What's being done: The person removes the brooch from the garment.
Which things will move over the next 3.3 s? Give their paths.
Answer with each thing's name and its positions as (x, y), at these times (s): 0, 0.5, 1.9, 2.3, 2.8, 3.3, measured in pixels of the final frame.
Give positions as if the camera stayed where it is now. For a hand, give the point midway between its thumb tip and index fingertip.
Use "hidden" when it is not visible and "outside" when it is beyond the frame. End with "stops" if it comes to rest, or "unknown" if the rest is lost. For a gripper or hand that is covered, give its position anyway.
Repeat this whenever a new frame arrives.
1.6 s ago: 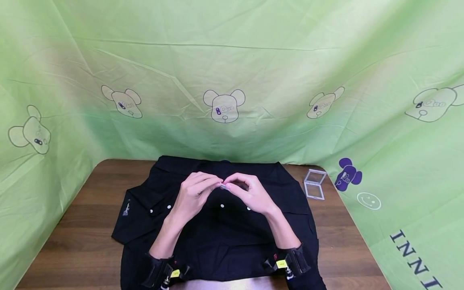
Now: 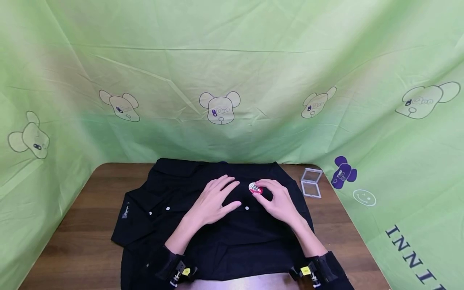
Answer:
small red and white brooch: (255, 188) (272, 189) (311, 188) stops
left hand: (243, 194) (258, 198) (277, 205) stops
right hand: (259, 192) (277, 191) (317, 187) stops

